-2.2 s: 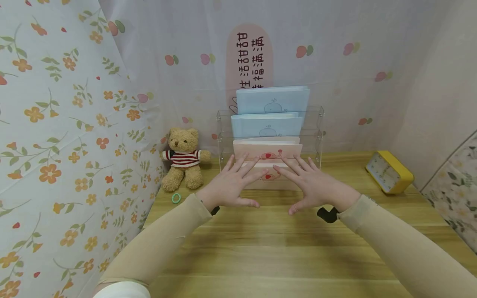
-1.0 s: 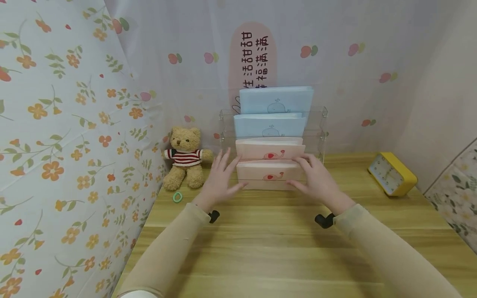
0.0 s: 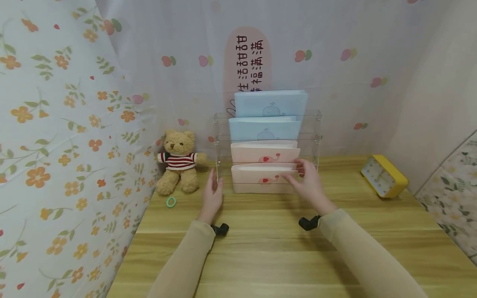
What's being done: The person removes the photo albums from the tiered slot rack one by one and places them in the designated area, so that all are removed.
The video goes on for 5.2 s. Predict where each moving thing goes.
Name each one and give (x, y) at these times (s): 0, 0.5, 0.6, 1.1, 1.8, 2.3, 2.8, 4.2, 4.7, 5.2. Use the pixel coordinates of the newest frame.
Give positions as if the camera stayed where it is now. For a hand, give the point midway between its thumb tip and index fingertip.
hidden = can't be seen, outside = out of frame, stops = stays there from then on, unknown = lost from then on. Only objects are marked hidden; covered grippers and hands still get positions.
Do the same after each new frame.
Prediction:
pink elephant photo album: (264, 180) (264, 180) (264, 179) (263, 179) (263, 188) (265, 202) (267, 208) (268, 238) stops
right hand: (292, 168) (285, 170) (284, 170) (284, 170) (290, 175) (288, 189) (287, 192) (283, 222) (281, 225) (284, 215)

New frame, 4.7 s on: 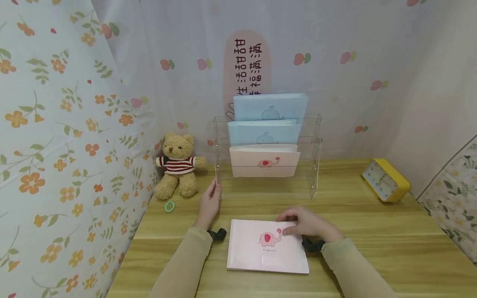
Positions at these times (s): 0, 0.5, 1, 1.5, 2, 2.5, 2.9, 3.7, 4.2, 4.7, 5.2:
pink elephant photo album: (265, 161) (265, 161) (265, 161) (265, 161) (264, 161) (264, 161) (259, 153) (264, 193) (265, 198) (265, 201) (265, 206)
right hand: (281, 229) (284, 220) (300, 156) (286, 147) (278, 149) (277, 151) (278, 147) (280, 180) (280, 186) (280, 187) (279, 192)

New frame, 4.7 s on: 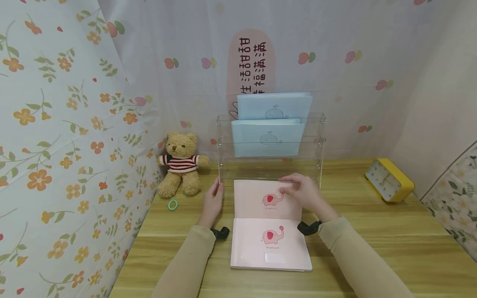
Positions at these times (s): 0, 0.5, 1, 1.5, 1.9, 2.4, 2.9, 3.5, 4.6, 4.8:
pink elephant photo album: (271, 243) (270, 251) (269, 260) (269, 264) stops
pink elephant photo album: (268, 200) (268, 205) (268, 210) (268, 213) (267, 216) stops
right hand: (283, 186) (282, 191) (282, 195) (281, 198) (280, 200) (280, 201) (280, 204) (282, 204) (299, 125) (295, 124)

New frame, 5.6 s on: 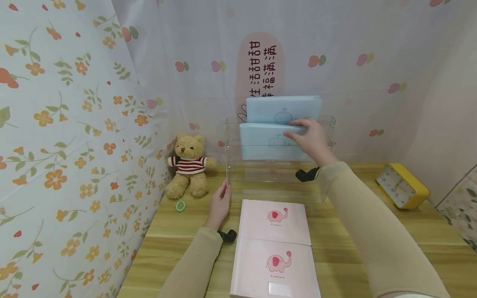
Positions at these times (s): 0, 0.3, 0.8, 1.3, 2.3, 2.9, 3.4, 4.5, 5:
blue whale photo album: (275, 142) (275, 142) (277, 131) (318, 128) (383, 166) (376, 176) (362, 181) (349, 186) (343, 187)
right hand: (290, 129) (290, 131) (298, 123) (346, 126) (419, 172) (407, 175) (386, 173) (374, 184) (368, 192)

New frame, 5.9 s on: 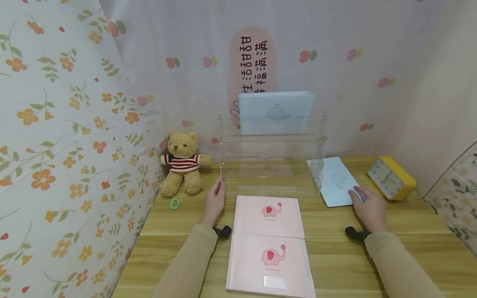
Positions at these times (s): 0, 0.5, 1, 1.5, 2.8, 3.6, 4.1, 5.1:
blue whale photo album: (275, 113) (275, 113) (275, 113) (275, 113) (275, 115) (283, 101) (299, 146) (342, 207)
right hand: (356, 189) (356, 190) (333, 139) (304, 93) (295, 99) (313, 90) (326, 133) (365, 190)

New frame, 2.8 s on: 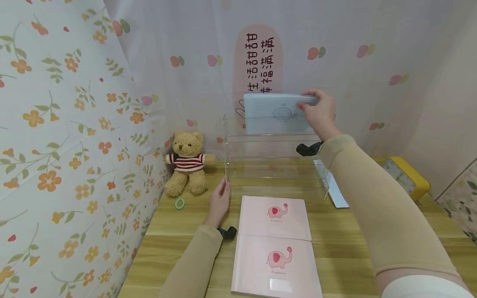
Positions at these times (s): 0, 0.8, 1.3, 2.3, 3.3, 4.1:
blue whale photo album: (281, 114) (290, 100) (306, 146) (350, 208) (361, 235) (365, 247)
right hand: (302, 97) (321, 89) (335, 133) (375, 191) (379, 216) (375, 230)

